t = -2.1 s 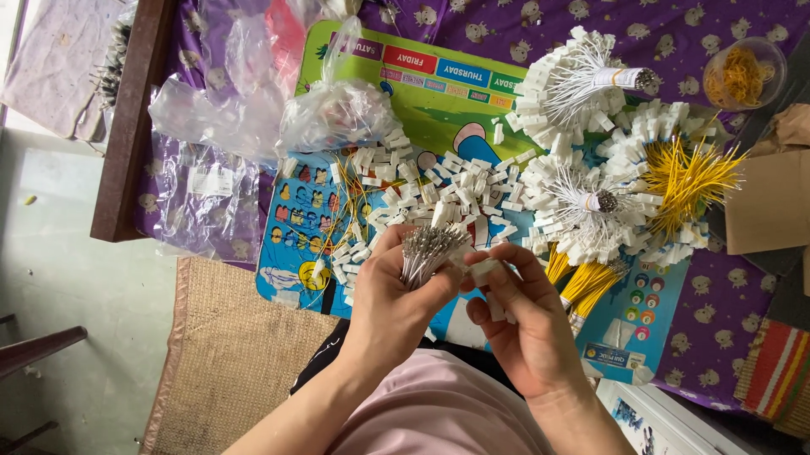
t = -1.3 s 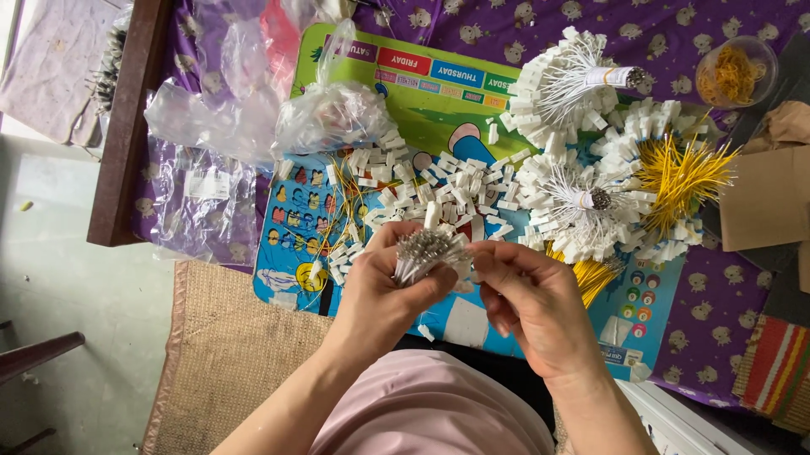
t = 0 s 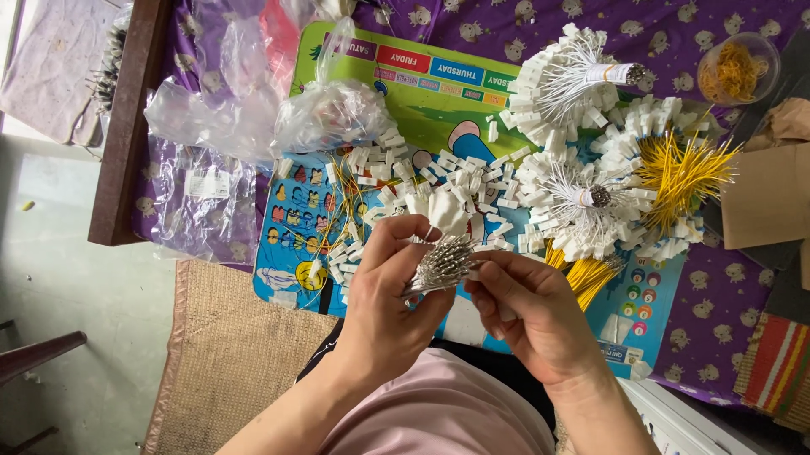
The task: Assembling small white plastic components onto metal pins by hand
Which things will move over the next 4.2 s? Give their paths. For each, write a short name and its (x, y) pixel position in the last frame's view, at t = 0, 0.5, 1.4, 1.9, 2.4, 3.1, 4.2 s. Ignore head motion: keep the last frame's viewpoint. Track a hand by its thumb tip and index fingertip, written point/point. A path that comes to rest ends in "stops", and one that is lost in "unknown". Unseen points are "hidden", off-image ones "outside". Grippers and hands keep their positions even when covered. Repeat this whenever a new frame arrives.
bundle of white wires with metal pins: (438, 265) (409, 247) (444, 297) (431, 251) (420, 252) (423, 250) (442, 272)
handful of white plastic connectors: (504, 307) (506, 287) hidden hidden hidden (491, 273) hidden
left hand: (446, 276)/(449, 266) (440, 259)/(438, 260) (465, 297)/(453, 289) (461, 275)/(459, 257) (448, 277)/(447, 275) (444, 271)/(434, 285) (433, 298)/(440, 273)
right hand: (485, 271)/(470, 259) (502, 257)/(490, 233) (498, 267)/(493, 262) (485, 265)/(487, 257) (495, 273)/(491, 251) (494, 283)/(477, 255) (500, 262)/(487, 272)

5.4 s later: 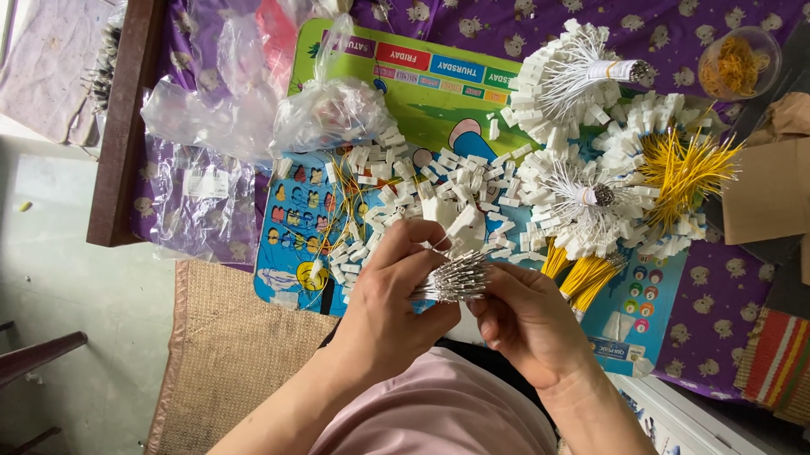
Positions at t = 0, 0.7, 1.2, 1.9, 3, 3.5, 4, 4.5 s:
bundle of white wires with metal pins: (451, 278) (371, 242) (374, 256) (378, 258) (368, 303) (360, 304) (380, 298) (379, 298)
handful of white plastic connectors: hidden hidden hidden hidden (465, 241) (491, 189) (509, 286) (491, 325)
left hand: (443, 296)/(457, 270) (392, 251)/(387, 264) (391, 268)/(388, 286) (396, 267)/(397, 280) (384, 305)/(399, 297) (376, 306)/(381, 295) (418, 313)/(417, 319) (416, 313)/(405, 334)
right hand: (485, 272)/(478, 285) (440, 171)/(480, 111) (437, 199)/(466, 161) (447, 217)/(464, 206) (454, 243)/(468, 233) (491, 185)/(486, 198) (500, 262)/(488, 258) (459, 305)/(443, 294)

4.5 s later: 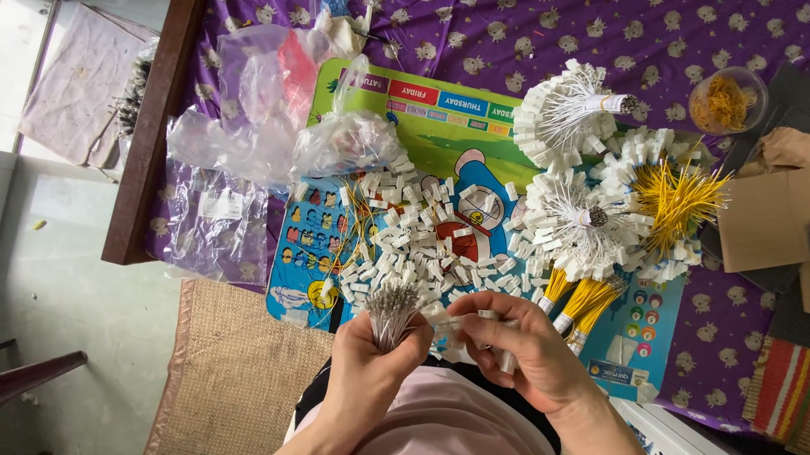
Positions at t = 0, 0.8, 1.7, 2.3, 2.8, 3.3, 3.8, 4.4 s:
bundle of white wires with metal pins: (391, 316) (411, 314) (412, 304) (401, 289) (405, 295) (413, 300) (424, 304) (424, 292)
handful of white plastic connectors: (499, 344) (502, 351) (498, 350) (494, 349) (500, 341) (498, 339) (488, 336) (482, 346)
left hand: (426, 332)/(416, 351) (443, 327)/(426, 342) (451, 329)/(434, 346) (434, 315)/(414, 325) (428, 318)/(409, 340) (430, 324)/(416, 341) (431, 328)/(423, 326) (440, 311)/(430, 329)
right hand: (467, 324)/(452, 313) (459, 330)/(449, 319) (462, 321)/(454, 311) (468, 312)/(459, 311) (471, 322)/(482, 307) (485, 301)/(479, 293) (476, 304)/(470, 307) (470, 302)/(462, 299)

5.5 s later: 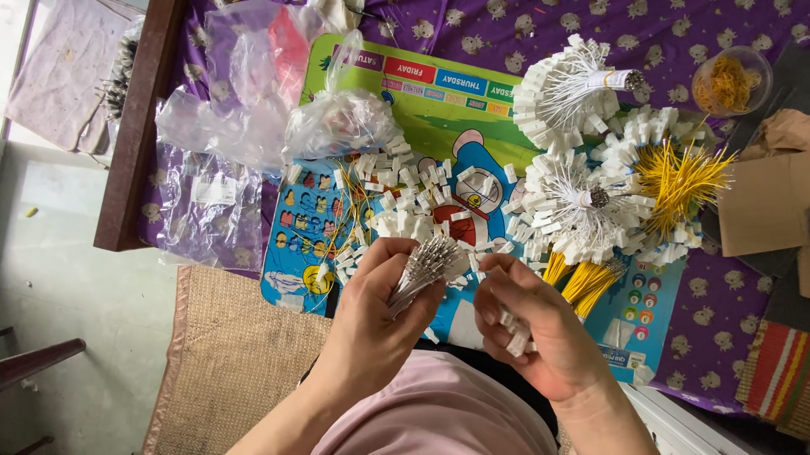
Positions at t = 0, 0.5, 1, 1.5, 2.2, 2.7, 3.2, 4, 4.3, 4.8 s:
bundle of white wires with metal pins: (424, 269) (452, 287) (456, 288) (430, 271) (412, 259) (430, 274) (430, 279) (439, 271) (417, 261) (425, 263)
handful of white plastic connectors: (515, 332) (516, 338) (512, 345) (508, 350) (513, 308) (510, 318) (512, 321) (507, 319) (518, 312) (508, 329)
left hand: (437, 286)/(430, 293) (438, 305)/(446, 281) (434, 302)/(447, 284) (454, 297)/(451, 301) (435, 286)/(428, 297) (442, 297)/(431, 306) (436, 300)/(424, 307) (456, 297)/(450, 294) (427, 287)/(412, 304) (437, 285)/(430, 300)
right hand: (490, 282)/(482, 270) (487, 285)/(483, 291) (481, 305)/(469, 301) (476, 310)/(450, 283) (507, 279)/(475, 264) (485, 293)/(488, 287) (485, 289)/(476, 271) (474, 297)/(468, 280) (506, 272)/(480, 250) (483, 281)/(456, 273)

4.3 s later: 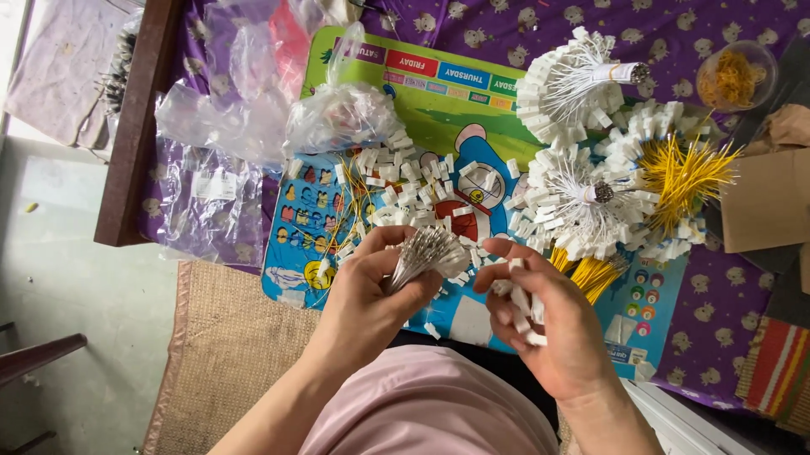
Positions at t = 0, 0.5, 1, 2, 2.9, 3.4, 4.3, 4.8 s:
bundle of white wires with metal pins: (421, 257) (429, 258) (439, 264) (453, 277) (448, 274) (430, 272) stops
handful of white plastic connectors: (523, 307) (512, 325) (521, 325) (523, 328) (537, 304) (519, 322) (520, 324) (511, 328)
left hand: (431, 282)/(416, 300) (442, 280)/(434, 295) (448, 292)/(421, 303) (451, 300)/(443, 298) (460, 298)/(436, 316) (445, 300)/(432, 310) (439, 304)/(429, 310) (443, 303)/(447, 305)
right hand: (511, 268)/(484, 246) (488, 277)/(460, 268) (498, 281)/(494, 285) (494, 289)/(486, 292) (484, 279)/(473, 274) (491, 288)/(470, 272) (492, 286)/(496, 275) (481, 289)/(484, 280)

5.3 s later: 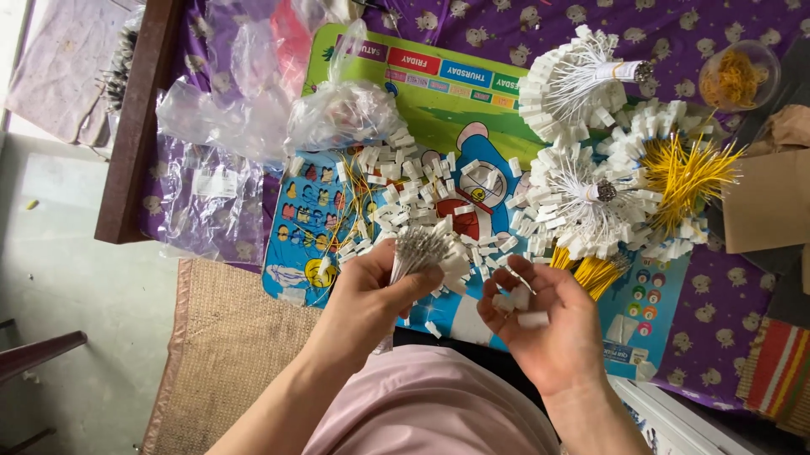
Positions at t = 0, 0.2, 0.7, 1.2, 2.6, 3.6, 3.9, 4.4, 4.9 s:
bundle of white wires with metal pins: (415, 257) (410, 259) (436, 266) (423, 250) (450, 271) (447, 269) (442, 266) (443, 278) (445, 274)
handful of white plastic connectors: (520, 305) (510, 312) (507, 320) (504, 322) (514, 330) (511, 291) (498, 299) (489, 290) (496, 292)
left hand: (440, 274)/(440, 280) (445, 282)/(419, 303) (459, 292)/(447, 299) (448, 282)/(440, 290) (461, 292)/(431, 304) (460, 297)/(450, 298) (453, 293)/(451, 290) (442, 310)/(431, 298) (442, 304)/(431, 296)
right hand: (538, 268)/(510, 263) (494, 286)/(479, 269) (484, 280)/(478, 275) (481, 288)/(470, 278) (481, 293)/(472, 299) (485, 302)/(476, 268) (483, 297)/(476, 282) (503, 283)/(491, 275) (485, 291)/(481, 282)

